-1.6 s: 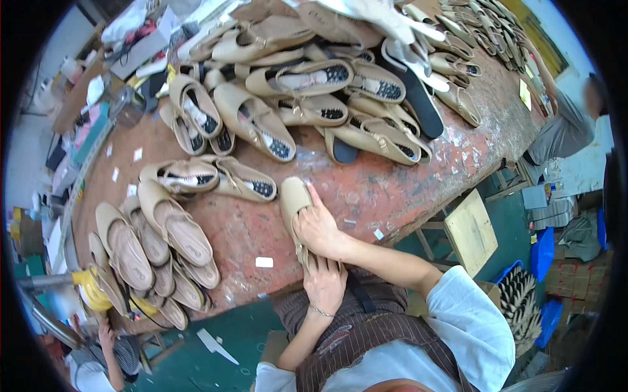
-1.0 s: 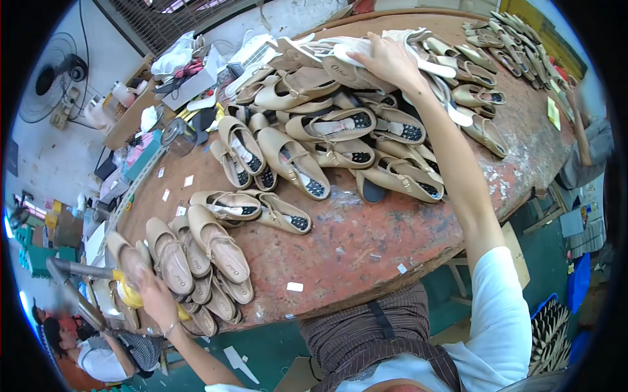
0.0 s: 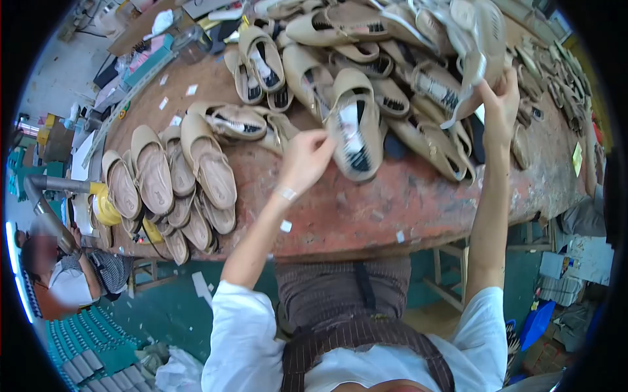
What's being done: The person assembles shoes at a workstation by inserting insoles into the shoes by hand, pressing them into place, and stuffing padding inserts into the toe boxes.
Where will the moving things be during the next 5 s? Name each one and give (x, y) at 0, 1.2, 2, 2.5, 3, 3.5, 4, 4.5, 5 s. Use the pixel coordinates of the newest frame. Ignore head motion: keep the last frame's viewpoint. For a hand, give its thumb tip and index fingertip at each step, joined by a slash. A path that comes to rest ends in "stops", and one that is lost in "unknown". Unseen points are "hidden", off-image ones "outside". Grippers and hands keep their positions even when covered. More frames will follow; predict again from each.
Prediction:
beige mule shoe: (354, 123) (302, 230) (296, 230) (291, 230) (297, 231) (304, 227) (322, 200) stops
beige and white insole: (485, 49) (352, 227) (312, 229) (307, 231) (311, 231) (317, 220) (333, 217) (332, 208) (334, 203)
beige and white insole: (469, 73) (369, 166) stops
left hand: (334, 138)/(332, 143) (273, 246)/(250, 231) (272, 236)/(259, 227) (268, 232)/(257, 227) (261, 229)/(260, 229) (269, 239)/(267, 244) (341, 247)/(332, 221) (342, 258)/(337, 238) (341, 259)/(336, 238)
right hand: (475, 74)/(482, 61) (346, 236)/(331, 228) (298, 236)/(286, 230) (297, 235)/(281, 230) (298, 243)/(280, 243) (313, 228)/(303, 225) (325, 244)/(317, 227) (324, 234)/(319, 206) (323, 226)/(316, 200)

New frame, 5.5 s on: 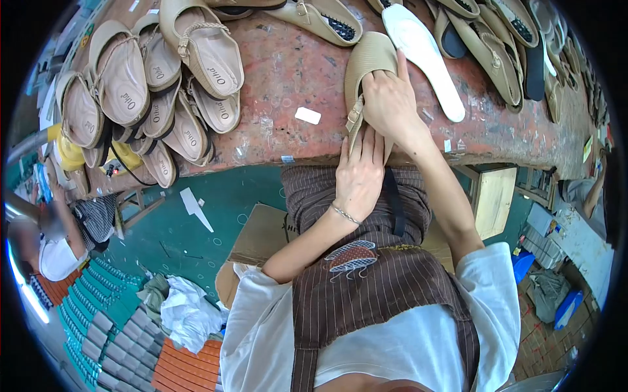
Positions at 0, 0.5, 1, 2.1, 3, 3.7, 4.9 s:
beige mule shoe: (370, 90) (370, 89) (81, 103) stops
beige mule shoe: hidden outside outside (378, 134) (354, 132) (369, 118) (385, 84)
beige and white insole: (374, 92) (373, 91) (81, 108) (87, 109) stops
beige and white insole: (424, 61) (424, 61) (421, 51) (453, 123) (362, 134) (376, 116) (386, 92)
left hand: (380, 161)/(377, 134) (378, 156)/(377, 130) (99, 114)/(85, 111) (333, 114)/(329, 92) (309, 132)/(295, 122) (311, 137)/(308, 144) (397, 160)/(395, 134)
right hand: (369, 108)/(372, 82) (373, 111)/(360, 100) (434, 87)/(438, 60) (462, 141)/(466, 109) (348, 143)/(338, 134) (386, 125)/(375, 112) (388, 99)/(385, 71)

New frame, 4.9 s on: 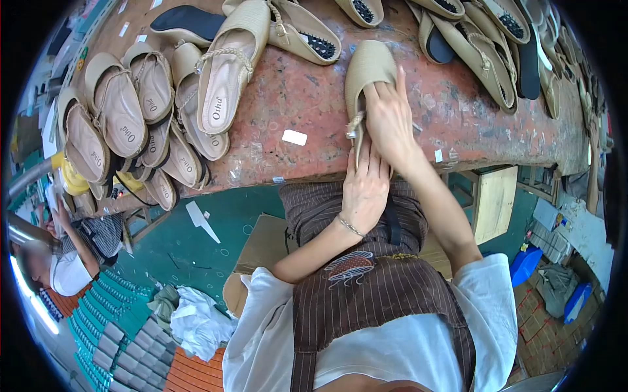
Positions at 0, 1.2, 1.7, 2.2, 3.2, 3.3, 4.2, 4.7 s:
beige mule shoe: (370, 98) (361, 112) (138, 54) (81, 113) stops
beige mule shoe: (231, 67) (267, 90) (64, 64) (52, 142) (70, 170) stops
beige mule shoe: outside outside outside outside (344, 143) (336, 147) (324, 147) (330, 146)
beige and white insole: (373, 106) (359, 132) (142, 104) (83, 124) stops
beige and white insole: hidden hidden hidden hidden (420, 125) (415, 145) (330, 146) (336, 143)
beige and white insole: hidden hidden hidden (552, 26) (451, 63) stops
left hand: (386, 175)/(383, 149) (294, 121)/(287, 115) (94, 148)/(87, 138) (71, 149)/(62, 162) (292, 134)/(288, 121) (284, 150)/(265, 136) (279, 146)/(271, 142) (273, 145)/(273, 147)
right hand: (374, 114)/(369, 85) (379, 136)/(398, 99) unknown

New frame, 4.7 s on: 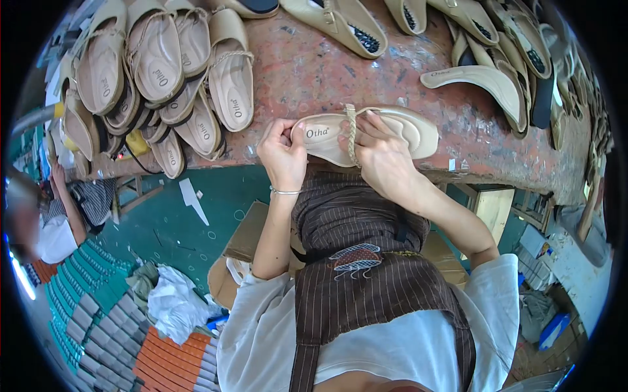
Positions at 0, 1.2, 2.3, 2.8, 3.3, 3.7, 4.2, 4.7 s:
beige mule shoe: (358, 137) (390, 101) (62, 74) (69, 93) stops
beige mule shoe: (250, 6) (250, 6) (250, 6) outside outside (374, 127) (380, 124) (361, 126)
beige and white insole: (365, 135) (391, 109) (61, 83) (67, 101) stops
beige and white insole: (479, 85) (479, 85) (482, 82) (539, 138) (500, 143) (457, 147) (413, 133) (388, 125)
left hand: (299, 127)/(298, 129) (388, 176)/(386, 148) (89, 109)/(72, 92) outside (207, 31)/(250, 1) (328, 130)/(321, 110) (354, 105)/(345, 96) (324, 133)/(297, 112)
right hand: (362, 155)/(352, 141) (385, 115)/(399, 83) (490, 85)/(487, 66) (554, 144)/(556, 114) (535, 139)/(506, 102) (455, 164)/(452, 144) (412, 146)/(404, 134) (379, 132)/(365, 123)

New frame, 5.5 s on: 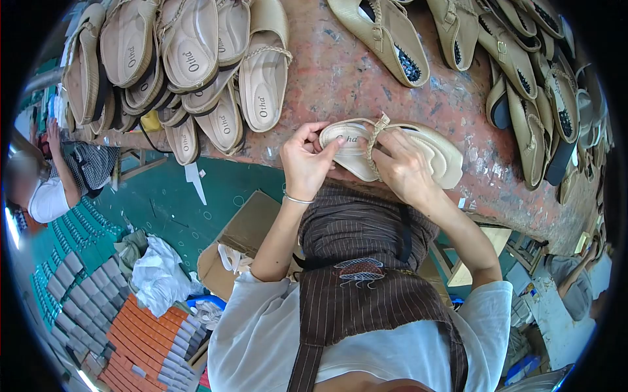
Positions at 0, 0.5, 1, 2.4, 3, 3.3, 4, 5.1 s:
beige mule shoe: (383, 151) (384, 151) (413, 147) (414, 134) hidden (84, 25) outside outside
beige mule shoe: (383, 37) (383, 37) (383, 37) (383, 37) (383, 37) (383, 37) (408, 122) (392, 150)
beige and white insole: (391, 152) (391, 150) (410, 145) (410, 145) hidden (79, 34) outside outside
beige and white insole: hidden hidden hidden hidden hidden hidden (557, 198) (408, 157)
left hand: (339, 139)/(328, 125) (327, 130)/(325, 131) (392, 213)/(389, 198) (405, 197)/(408, 174) (62, 88)/(62, 79) unknown
right hand: (376, 159)/(371, 149) (385, 175)/(363, 157) (469, 121)/(484, 103) (432, 132)/(439, 118) unknown

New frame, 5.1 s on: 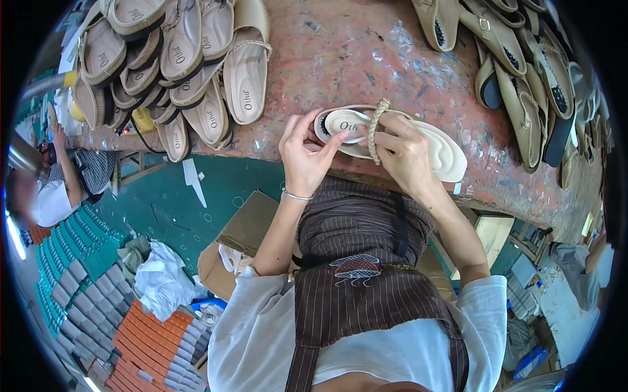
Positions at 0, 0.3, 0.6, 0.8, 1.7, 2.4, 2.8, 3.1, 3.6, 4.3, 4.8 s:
beige mule shoe: (378, 134) (375, 134) (377, 136) (376, 137) (408, 105) (407, 101) (408, 100) (412, 100) (92, 30) (109, 17) (109, 17)
beige mule shoe: hidden hidden hidden hidden hidden hidden hidden hidden hidden outside (388, 146)
beige and white insole: (394, 140) (387, 139) (386, 140) (386, 141) (416, 120) (408, 109) (405, 112) (397, 112) (92, 39) (109, 23) (109, 23)
beige and white insole: hidden hidden hidden hidden hidden hidden hidden hidden hidden (474, 152) (504, 163)
left hand: (345, 134)/(321, 110) (343, 131)/(321, 109) (334, 123)/(321, 111) (323, 115)/(320, 111) (412, 175)/(413, 139) (403, 177)/(403, 147) (400, 177)/(404, 148) (390, 168)/(389, 156) (102, 51)/(98, 51) outside (308, 145)/(316, 137)
right hand: (371, 142)/(368, 136) (362, 141)/(358, 136) (363, 142)/(356, 135) (360, 150)/(343, 142) (430, 133)/(439, 116) (406, 115)/(415, 89) (403, 115)/(415, 93) (410, 116)/(405, 103) unknown

